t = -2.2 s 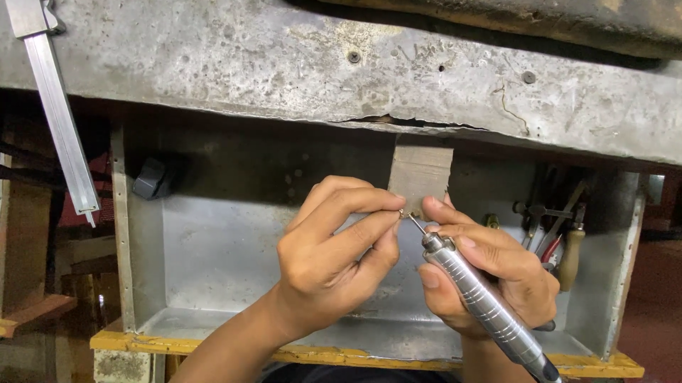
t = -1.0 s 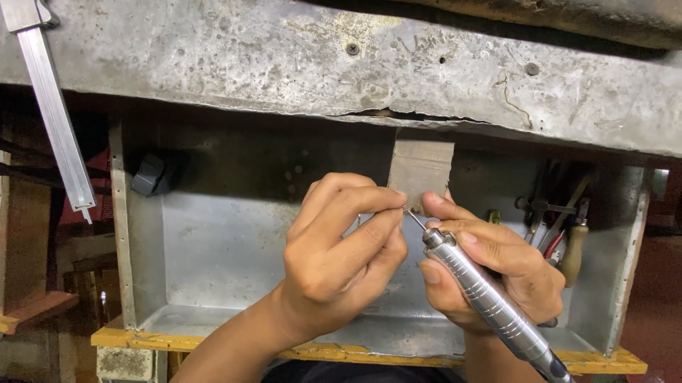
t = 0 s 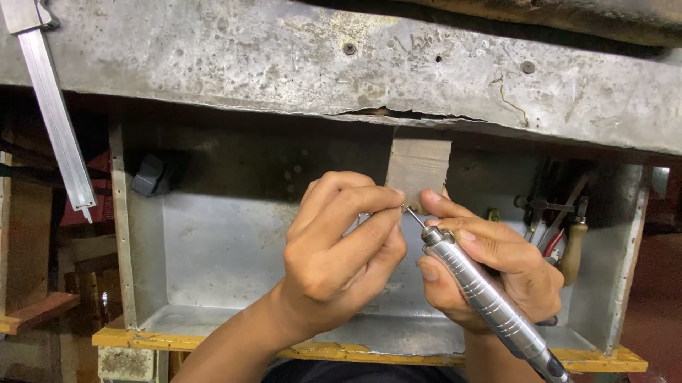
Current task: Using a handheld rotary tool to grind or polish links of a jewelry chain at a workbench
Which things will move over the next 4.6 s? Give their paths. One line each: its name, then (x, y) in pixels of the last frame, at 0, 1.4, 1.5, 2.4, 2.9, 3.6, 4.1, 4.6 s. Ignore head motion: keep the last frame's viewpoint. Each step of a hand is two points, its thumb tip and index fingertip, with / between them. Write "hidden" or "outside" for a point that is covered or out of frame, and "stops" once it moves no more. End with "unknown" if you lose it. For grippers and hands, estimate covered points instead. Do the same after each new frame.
silver rotary tool handpiece: (488, 299) (497, 302) (490, 300) (506, 295) (495, 298) (493, 297) (481, 296) (478, 294)
thin gold chain: (404, 209) (407, 230) (417, 258) (443, 272) (446, 280) (403, 229) (399, 205) (400, 205)
left hand: (391, 208)/(393, 222) (398, 233)/(407, 245) (405, 263)/(413, 272) (420, 282)/(428, 280) (428, 292)/(437, 294) (396, 248)/(399, 241) (392, 212)/(398, 210) (395, 207)/(397, 212)
right hand: (423, 266)/(462, 241) (449, 270)/(466, 246) (436, 283)/(435, 251) (466, 261)/(455, 262) (454, 256)/(442, 256) (438, 255)/(467, 235) (420, 267)/(459, 242) (419, 264)/(456, 243)

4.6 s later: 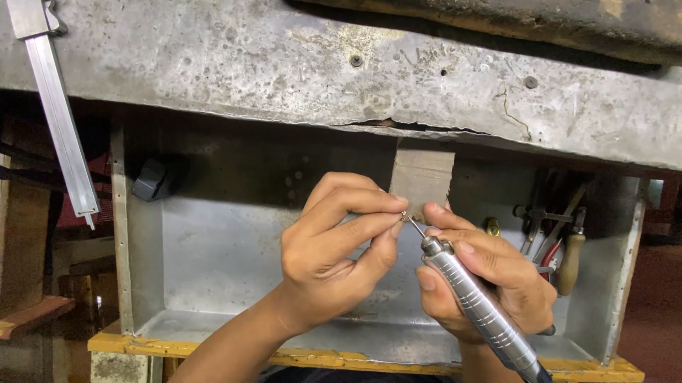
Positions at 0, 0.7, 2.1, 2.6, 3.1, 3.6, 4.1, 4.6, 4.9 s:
silver rotary tool handpiece: (481, 305) (482, 307) (484, 310) (477, 318) (515, 320) (490, 313) (496, 313) (486, 311) (486, 310)
thin gold chain: (404, 216) (407, 217) (407, 218) (433, 298) (456, 286) (444, 296) (395, 234) (399, 218) (400, 217)
left hand: (399, 218)/(402, 223) (398, 216)/(402, 221) (398, 219)/(402, 224) (423, 310)/(429, 312) (422, 290)/(430, 280) (428, 313)/(440, 316) (392, 229)/(391, 245) (394, 214)/(392, 226) (391, 213)/(393, 225)
right hand: (421, 274)/(459, 254) (422, 275)/(460, 254) (421, 274)/(463, 255) (434, 287)/(421, 270) (477, 290)/(468, 274) (457, 283)/(438, 266) (447, 274)/(482, 245) (427, 278)/(463, 252) (423, 277)/(461, 251)

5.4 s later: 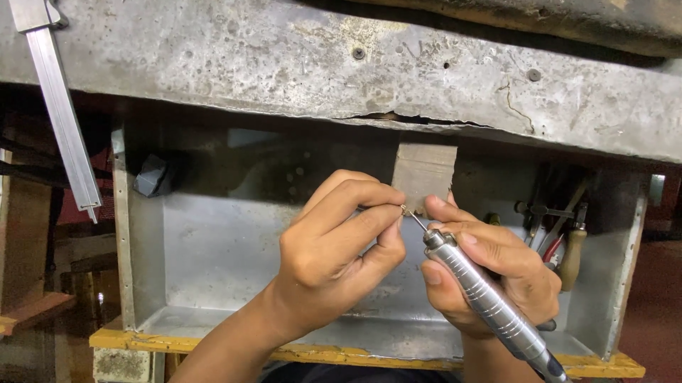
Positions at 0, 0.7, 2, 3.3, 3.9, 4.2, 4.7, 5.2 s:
thin gold chain: (404, 210) (405, 211) (425, 273) (450, 289) (401, 223) (403, 211) stops
left hand: (395, 208)/(394, 220) (401, 210)/(392, 228) (420, 272)/(423, 280) (436, 302)/(444, 309) (397, 222)/(397, 234) (397, 209)/(398, 218) stops
right hand: (425, 267)/(462, 243) (424, 269)/(464, 247) (444, 286)/(441, 261) (450, 264)/(445, 261) (454, 269)/(482, 236) (428, 271)/(463, 243) (417, 268)/(456, 245) (418, 267)/(454, 245)

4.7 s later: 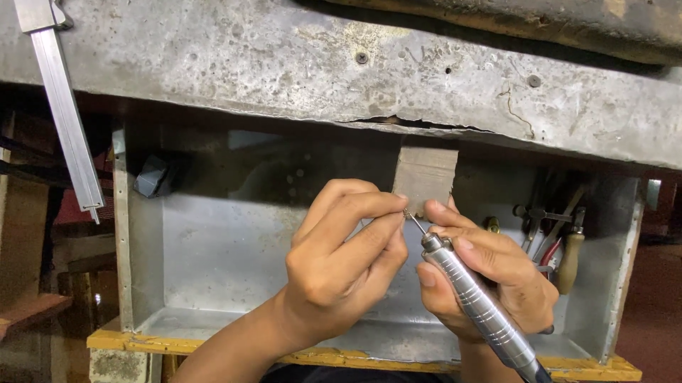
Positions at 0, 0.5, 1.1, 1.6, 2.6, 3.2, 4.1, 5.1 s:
silver rotary tool handpiece: (481, 304) (481, 305) (481, 306) (481, 306) (480, 317) (515, 311) (502, 311) (481, 306)
thin gold chain: (406, 214) (407, 214) (407, 214) (407, 215) (436, 295) (454, 281) (406, 225) (408, 215)
left hand: (400, 215)/(400, 220) (399, 214)/(399, 225) (397, 214)/(398, 225) (399, 215)/(399, 224) (423, 300)/(432, 312) (426, 291)/(438, 283) (402, 225)/(405, 233) (402, 214)/(403, 222)
right hand: (418, 270)/(457, 248) (419, 270)/(455, 248) (418, 272)/(457, 249) (415, 267)/(458, 247) (436, 285)/(424, 267) (471, 272)/(463, 270) (458, 283)/(492, 245) (420, 276)/(459, 254)

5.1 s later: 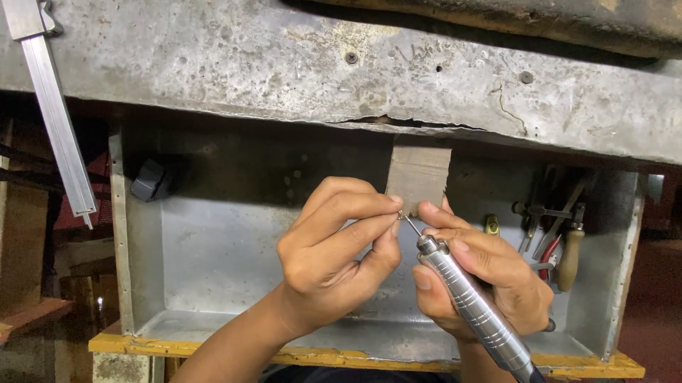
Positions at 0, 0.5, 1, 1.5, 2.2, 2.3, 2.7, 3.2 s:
thin gold chain: (401, 215) (403, 214) (405, 214) (405, 216) (405, 215) (405, 215) (405, 216) (431, 286)
left hand: (394, 213)/(395, 222) (398, 213)/(398, 219) (399, 217)/(398, 219) (400, 217)/(399, 222) (400, 218)/(396, 226) (400, 217)/(396, 226) (401, 221)/(399, 226) (420, 290)/(430, 294)
right hand: (416, 275)/(454, 253) (417, 274)/(455, 251) (417, 274)/(455, 251) (419, 271)/(458, 252) (418, 272)/(455, 251) (419, 272)/(456, 251) (416, 274)/(457, 251) (433, 283)/(414, 259)

